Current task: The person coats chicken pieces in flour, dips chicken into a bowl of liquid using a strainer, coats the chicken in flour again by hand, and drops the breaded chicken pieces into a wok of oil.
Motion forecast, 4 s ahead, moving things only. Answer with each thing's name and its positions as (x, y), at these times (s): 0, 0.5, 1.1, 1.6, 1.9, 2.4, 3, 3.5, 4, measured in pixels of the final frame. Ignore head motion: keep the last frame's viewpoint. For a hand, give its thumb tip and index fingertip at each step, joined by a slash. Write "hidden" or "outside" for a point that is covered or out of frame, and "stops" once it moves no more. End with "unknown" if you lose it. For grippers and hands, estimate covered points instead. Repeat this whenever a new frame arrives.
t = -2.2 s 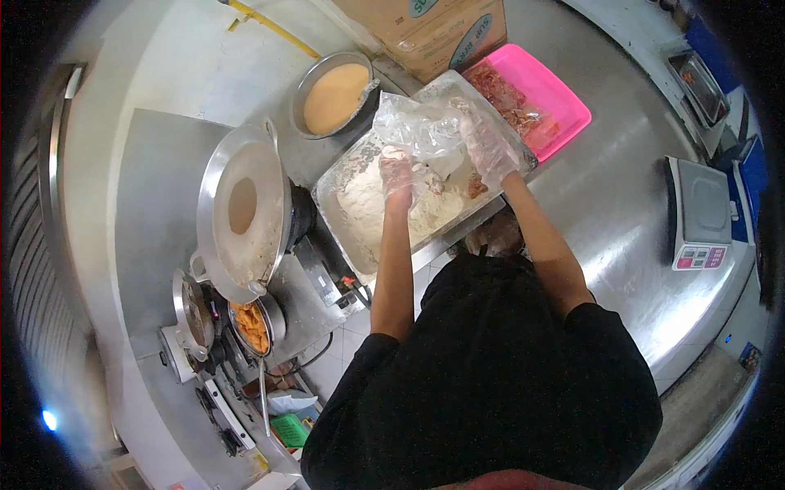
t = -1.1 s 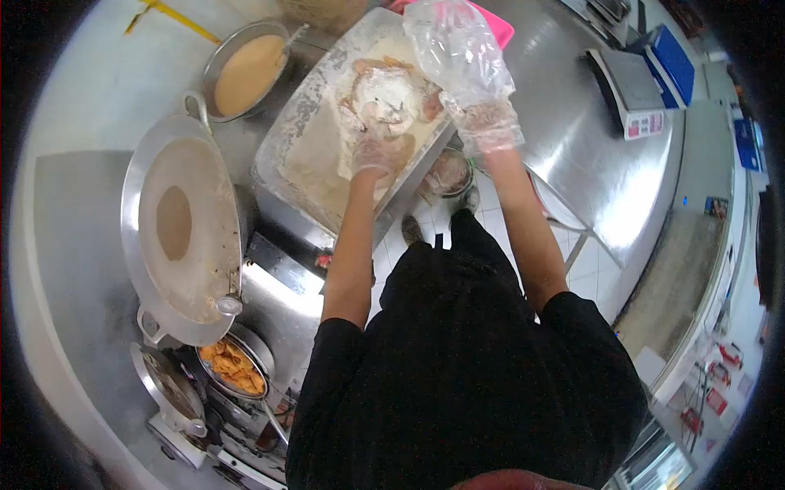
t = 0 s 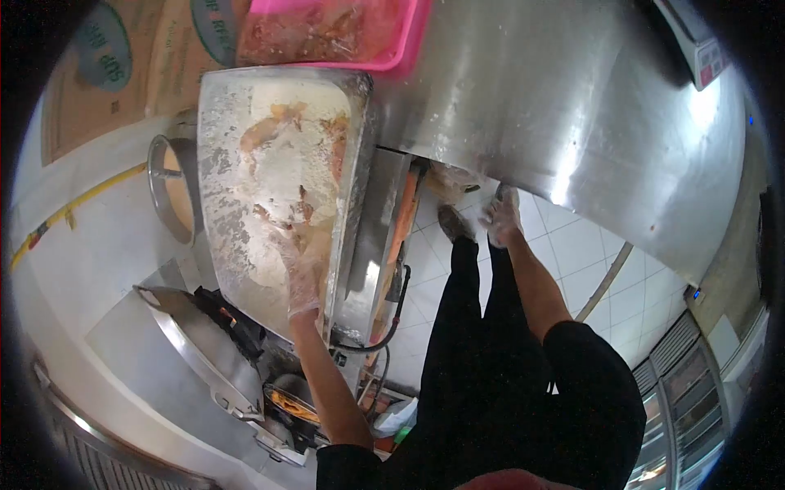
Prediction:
raw chicken pieces: (290, 159) (290, 159) (290, 159) (288, 167) (321, 165) (313, 185) (301, 185) (277, 199) (268, 198)
left hand: (320, 271)/(313, 246) (288, 275)/(275, 253) (245, 217)/(255, 214) (252, 218)/(251, 224) (240, 200)/(243, 196) (313, 226)/(274, 210) (308, 255)/(304, 237) (296, 268)/(285, 252) (258, 251)/(245, 238)
right hand: (505, 197)/(492, 198) (395, 282)/(383, 267) (251, 294)/(260, 282) (223, 149)/(224, 138) (293, 145)/(284, 134) (251, 187)/(264, 171) (275, 169)/(281, 150) (273, 155)/(276, 143) (268, 202)/(265, 193)

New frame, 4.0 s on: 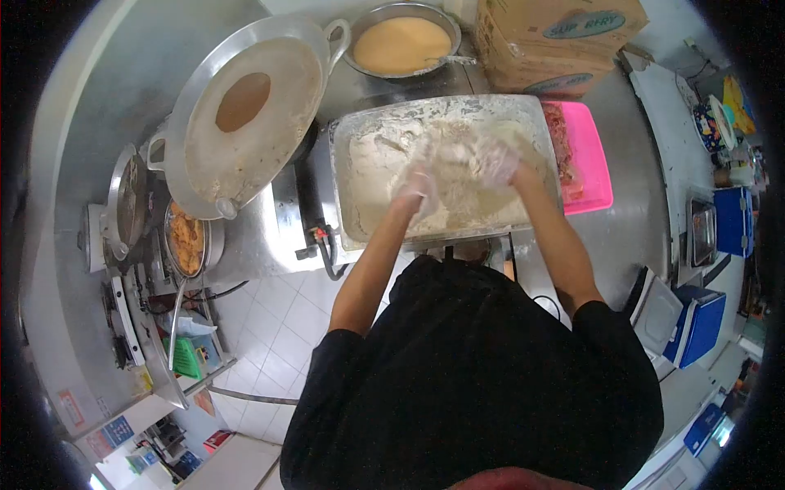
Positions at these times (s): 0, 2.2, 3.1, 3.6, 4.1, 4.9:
raw chicken pieces: (451, 152) (433, 165) (437, 173) (446, 157) (448, 167) (450, 160)
left hand: (435, 166)/(430, 147) (410, 142)/(402, 135) (418, 198)/(416, 177) (416, 151)/(412, 147) (433, 162)/(431, 156) (419, 157)/(411, 153)
right hand: (470, 165)/(464, 155) (450, 134)/(450, 128) (469, 166)/(469, 159) (483, 125)/(475, 131) (468, 141)/(466, 140) (462, 126)/(466, 127)

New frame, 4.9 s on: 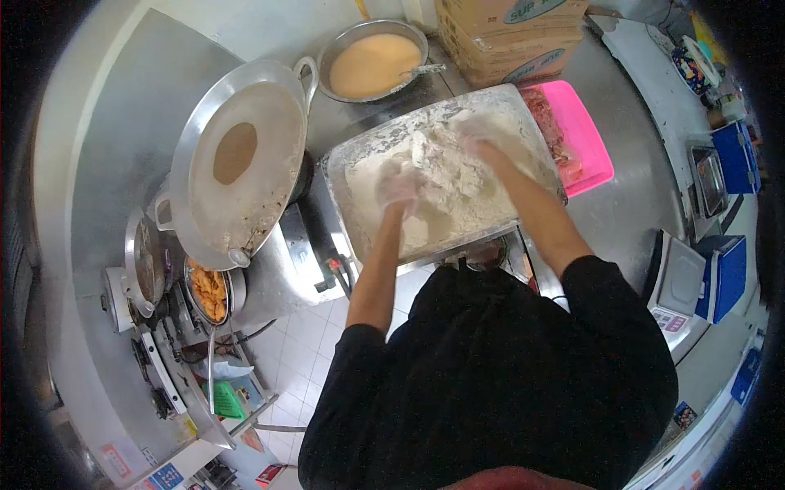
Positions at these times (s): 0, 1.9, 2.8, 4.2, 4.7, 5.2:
raw chicken pieces: (444, 169) (445, 168) (456, 159) (433, 181) (438, 187) (445, 189)
left hand: (412, 173)/(404, 171) (430, 151)/(431, 148) (440, 191)/(437, 185) (419, 161)/(415, 153) (425, 181)/(427, 183) (421, 191)/(414, 190)
right hand: (447, 134)/(451, 133) (448, 139)/(445, 130) (491, 151)/(490, 142) (427, 146)/(429, 139) (444, 162)/(444, 156) (464, 175)/(468, 164)

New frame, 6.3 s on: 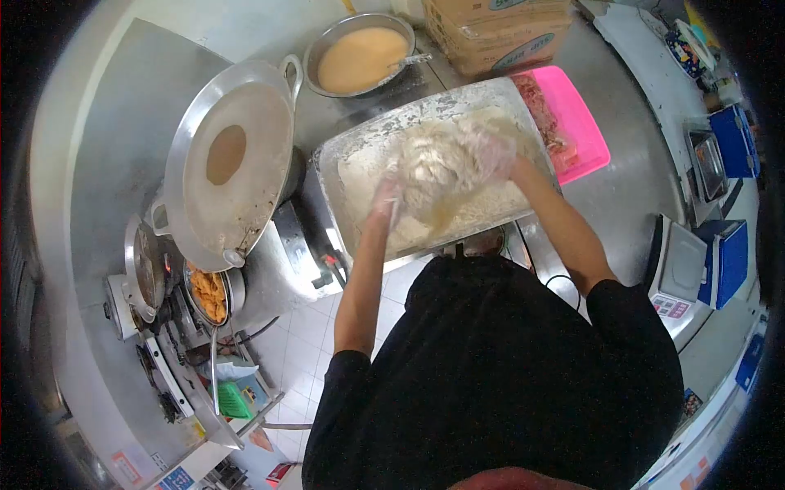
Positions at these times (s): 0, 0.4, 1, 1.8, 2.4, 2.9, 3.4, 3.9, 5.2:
left hand: (407, 184)/(412, 183) (435, 202)/(445, 195) (414, 159)/(408, 163) (413, 175)/(418, 169) (414, 162)/(404, 160) (407, 203)/(401, 188) (420, 181)/(417, 177) (416, 192)/(421, 187) (398, 140)/(407, 142)
right hand: (471, 161)/(465, 154) (464, 196)/(462, 193) (458, 143)/(465, 134) (476, 131)/(471, 132) (448, 127)/(454, 115) (470, 148)/(474, 153) (475, 142)/(474, 147) (477, 133)/(479, 129) (425, 133)/(425, 135)

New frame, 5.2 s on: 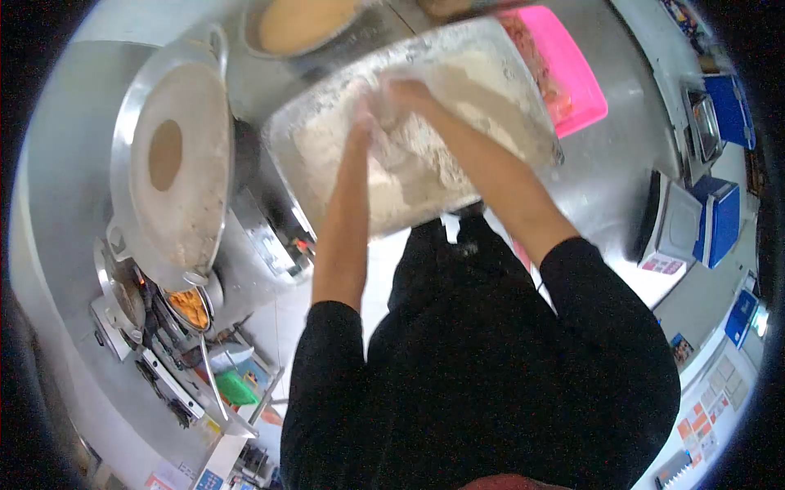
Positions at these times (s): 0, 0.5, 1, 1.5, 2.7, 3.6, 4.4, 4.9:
raw chicken pieces: (399, 129) (409, 137) (417, 136) (416, 128) (389, 125) stops
left hand: (361, 98)/(373, 98) (386, 143)/(393, 142) (383, 153)/(382, 146) (373, 146)/(370, 144) (423, 122)/(418, 102) (384, 98)/(385, 89) (475, 148)/(470, 146) (501, 181)/(493, 176)
right hand: (393, 86)/(393, 88) (429, 120)/(429, 125) (458, 121)/(463, 115) (450, 73)/(456, 69) (438, 108)/(423, 96) (428, 137)/(422, 119) (445, 92)/(428, 89) (431, 77)/(410, 86)

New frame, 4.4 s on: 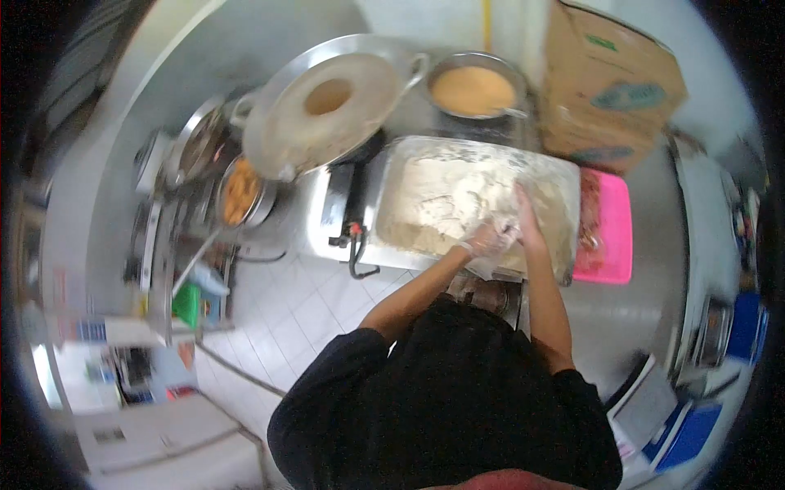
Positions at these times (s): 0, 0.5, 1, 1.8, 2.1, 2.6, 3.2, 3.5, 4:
left hand: (513, 233)/(511, 231) (517, 251)/(514, 249) (478, 245)/(482, 230) (411, 211)/(420, 195) (398, 194)/(406, 189) (225, 261)/(233, 262) (208, 230)/(219, 231) (233, 228)/(234, 229) (221, 247)/(219, 247)
right hand: (516, 185)/(509, 183) (516, 183)/(500, 182) (488, 186)/(484, 176) (454, 180)/(453, 173) (474, 199)/(477, 190) (362, 204)/(353, 216) (238, 223)/(237, 235) (253, 232)/(259, 231) (262, 208)/(268, 207)

